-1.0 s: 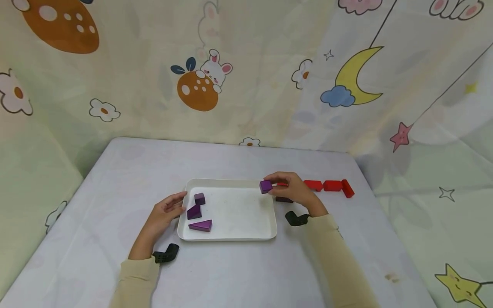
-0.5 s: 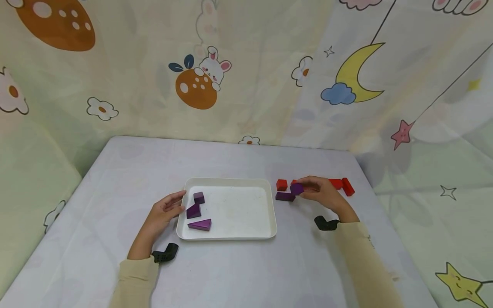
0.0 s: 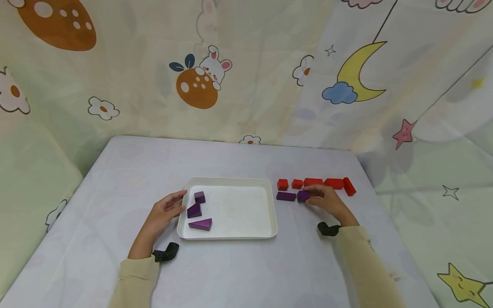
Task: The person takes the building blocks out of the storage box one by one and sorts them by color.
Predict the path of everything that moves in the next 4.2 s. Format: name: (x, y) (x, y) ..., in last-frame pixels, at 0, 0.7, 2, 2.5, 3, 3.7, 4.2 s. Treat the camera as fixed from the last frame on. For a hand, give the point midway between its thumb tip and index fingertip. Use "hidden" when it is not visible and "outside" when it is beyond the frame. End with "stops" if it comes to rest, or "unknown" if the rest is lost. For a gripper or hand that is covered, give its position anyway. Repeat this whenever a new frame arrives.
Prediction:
small pointed purple block: (200, 197) (200, 197) (200, 197) (198, 198) (216, 191) (269, 182) (300, 185)
right hand: (306, 195) (302, 188) (210, 191) (199, 199) (217, 190) (272, 182) (306, 185)

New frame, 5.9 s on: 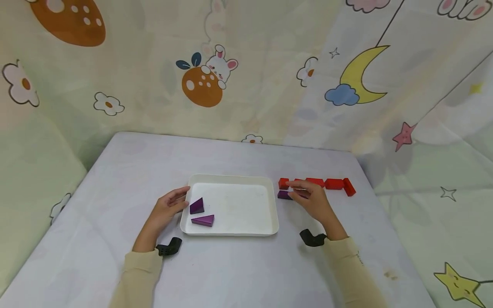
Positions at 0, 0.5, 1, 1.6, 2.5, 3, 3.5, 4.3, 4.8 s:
long purple wedge block: (203, 221) (203, 221) (203, 221) (205, 221) (265, 203) (312, 192) (337, 190) (336, 197) (332, 198)
right hand: (290, 190) (252, 201) (220, 213) (208, 223) (270, 203) (319, 192) (343, 189) (343, 196) (324, 184)

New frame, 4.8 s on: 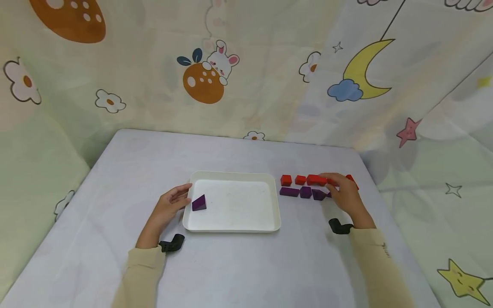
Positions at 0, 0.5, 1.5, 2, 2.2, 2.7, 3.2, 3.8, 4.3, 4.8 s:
wide purple trapezoid block: (200, 204) (200, 204) (200, 204) (199, 203) (203, 201) (229, 187) (268, 180) (315, 180) (344, 186) (354, 194)
right hand: (326, 182) (279, 178) (212, 196) (203, 202) (207, 199) (233, 186) (273, 178) (321, 180) (352, 185) (363, 194)

